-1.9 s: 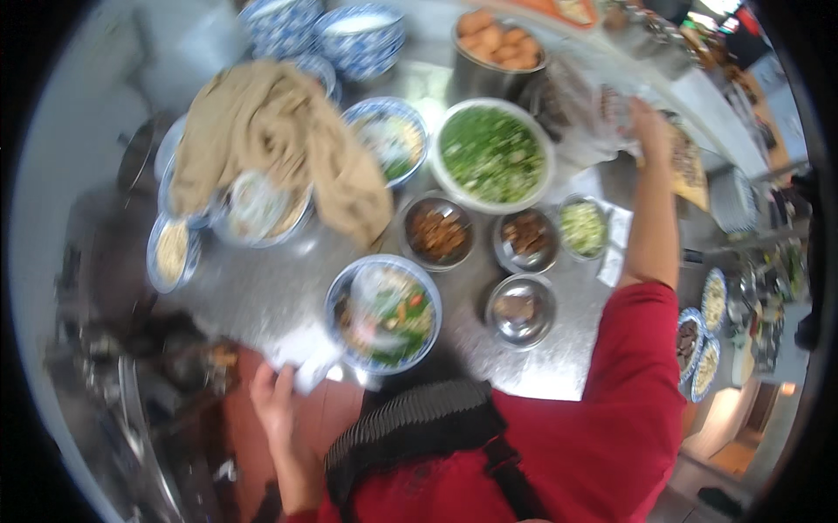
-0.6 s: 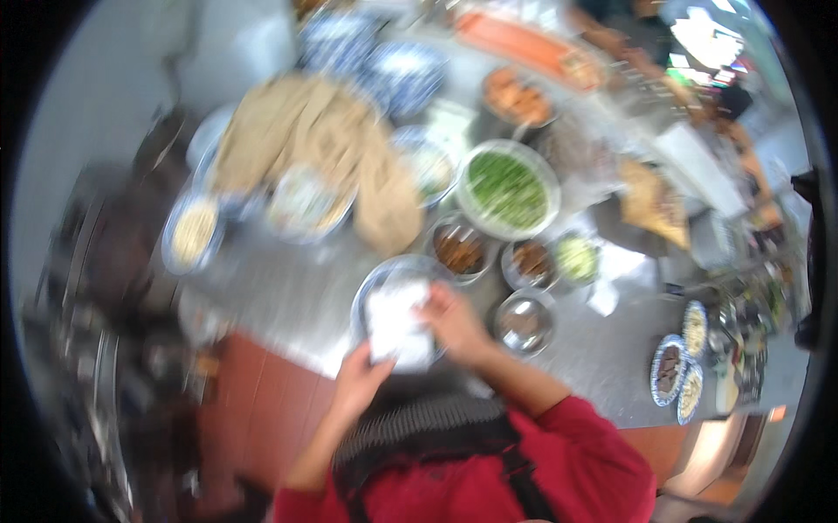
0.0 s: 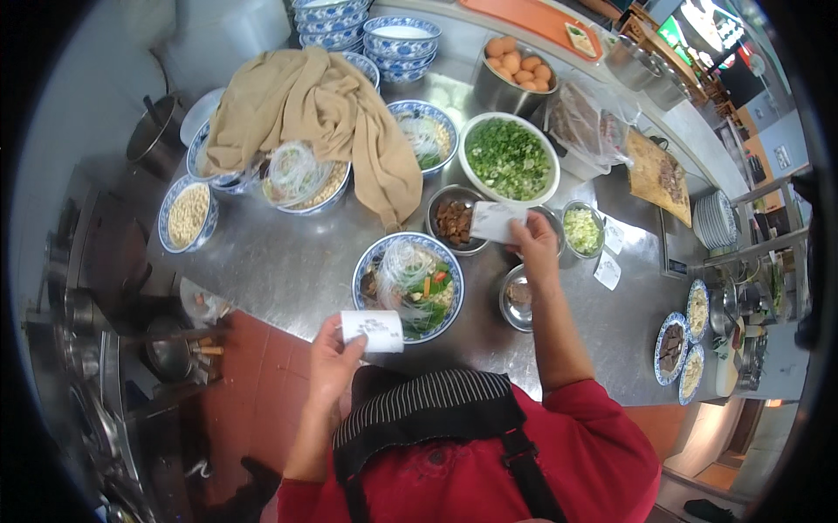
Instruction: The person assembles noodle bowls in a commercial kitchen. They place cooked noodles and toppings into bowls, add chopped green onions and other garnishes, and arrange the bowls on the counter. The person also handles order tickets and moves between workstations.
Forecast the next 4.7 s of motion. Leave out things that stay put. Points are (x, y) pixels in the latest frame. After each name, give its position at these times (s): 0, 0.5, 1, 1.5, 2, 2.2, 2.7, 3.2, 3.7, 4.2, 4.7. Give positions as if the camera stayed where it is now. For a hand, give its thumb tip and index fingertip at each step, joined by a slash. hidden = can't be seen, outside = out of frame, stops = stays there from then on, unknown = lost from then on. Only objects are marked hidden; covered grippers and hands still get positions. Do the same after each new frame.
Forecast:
white paper order ticket: (498, 221) (469, 221) (473, 225) (470, 225) (476, 271) stops
white paper order ticket: (372, 331) (334, 343) (335, 344) (326, 343) (322, 341) (320, 346) (321, 352) (324, 352) (326, 351) stops
left hand: (363, 338)/(355, 315) (322, 348)/(320, 335) (319, 345)/(321, 336) (308, 343)/(308, 335) (304, 340)/(304, 333) (302, 346)/(302, 338) (303, 352)/(304, 344) (306, 351)/(306, 344) (309, 350)/(310, 344) stops
right hand: (510, 222)/(510, 215) (485, 220)/(493, 211) (486, 246)/(486, 251) (489, 228)/(491, 232) (512, 250)/(516, 240) (499, 171)/(506, 154) (512, 162)/(513, 158) (527, 167)/(526, 167) (470, 217)/(466, 197) (481, 219)/(486, 224) (498, 235)/(498, 238)

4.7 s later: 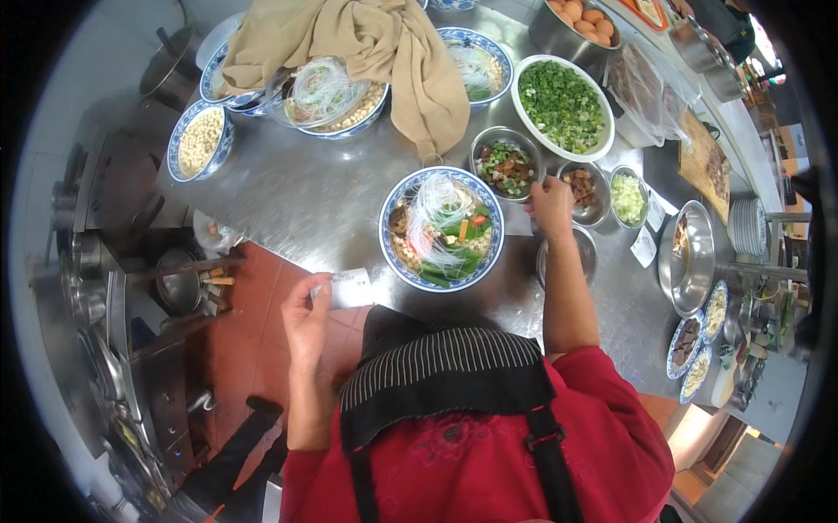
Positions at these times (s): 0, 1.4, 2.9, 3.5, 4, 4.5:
white paper order ticket: (516, 221) (531, 201) (515, 208) (269, 352) (279, 516) outside
white paper order ticket: (346, 289) (338, 293) (344, 378) (306, 451) (369, 487) (367, 504)
blue-and-white bowl of noodles and vegetables: (441, 229) (441, 229) (501, 215) (289, 338) (292, 512) outside
small steel bowl of meat chunks: (505, 165) (452, 210) (516, 187) (274, 323) (280, 510) outside
left hand: (326, 286)/(328, 278) (318, 295)/(319, 284) (333, 380)/(332, 370) (304, 455)/(296, 450) (375, 489)/(371, 496) (375, 506)/(377, 514)
right hand: (538, 182)/(537, 185) (543, 196)/(547, 195) (517, 248)/(529, 231) (333, 305)/(317, 287) (277, 458)/(278, 458) (294, 502)/(301, 491)

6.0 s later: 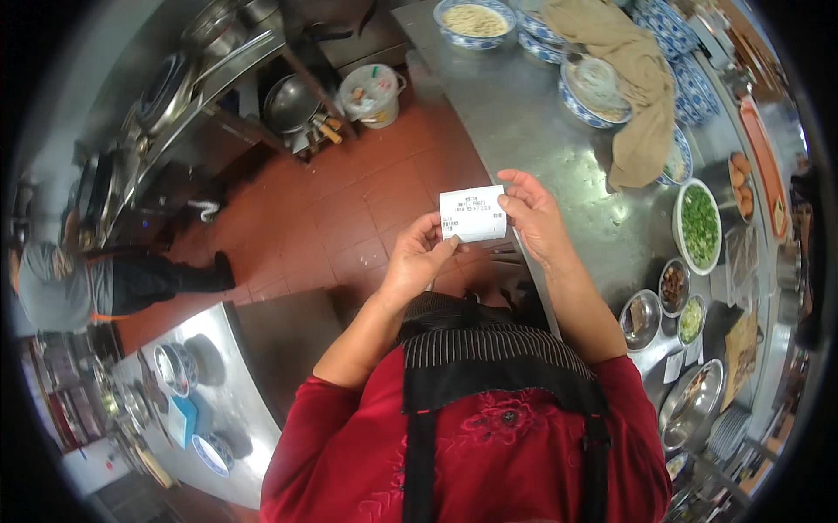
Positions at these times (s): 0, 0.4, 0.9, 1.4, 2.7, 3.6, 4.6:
white paper order ticket: (473, 214) (513, 195) (499, 198) (519, 201) (552, 192) (562, 207) (569, 209)
small steel bowl with a meat slice: (640, 319) (640, 319) (640, 319) (640, 319) (639, 198) (624, 169) (624, 169)
left hand: (455, 240)/(455, 215) (489, 211)/(495, 186) (473, 210)/(483, 186) (495, 204)/(510, 183) (530, 188)/(538, 172) (543, 201)/(555, 188) (511, 243)/(513, 222)
right hand: (502, 199)/(498, 176) (543, 190)/(544, 170) (532, 196)/(536, 178) (551, 213)/(559, 200) (615, 220)/(609, 221) (607, 297)/(598, 294) (635, 298)/(620, 303)

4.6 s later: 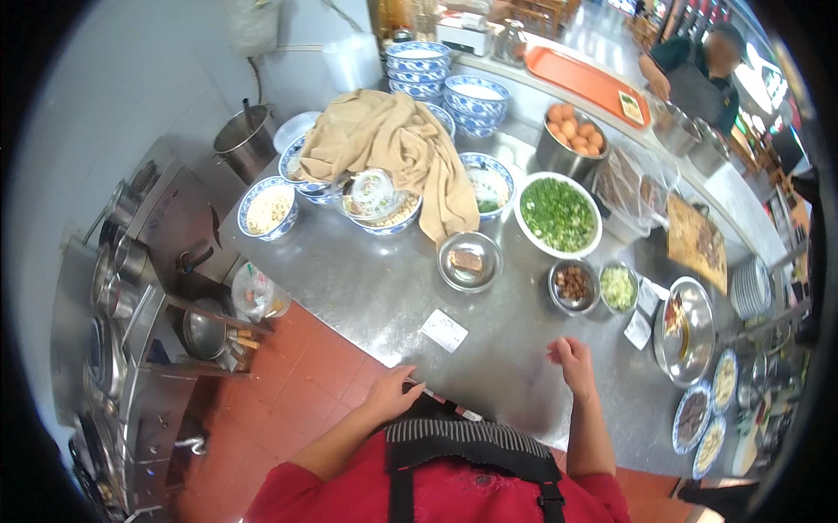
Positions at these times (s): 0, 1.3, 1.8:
empty blue-and-white bowl: (475, 94) (500, 90) (542, 171)
left hand: (421, 383)/(413, 364) (385, 302)/(374, 277) (378, 274)/(371, 244)
right hand: (561, 336)/(553, 350) (522, 108)/(528, 106) (579, 220)/(590, 202)

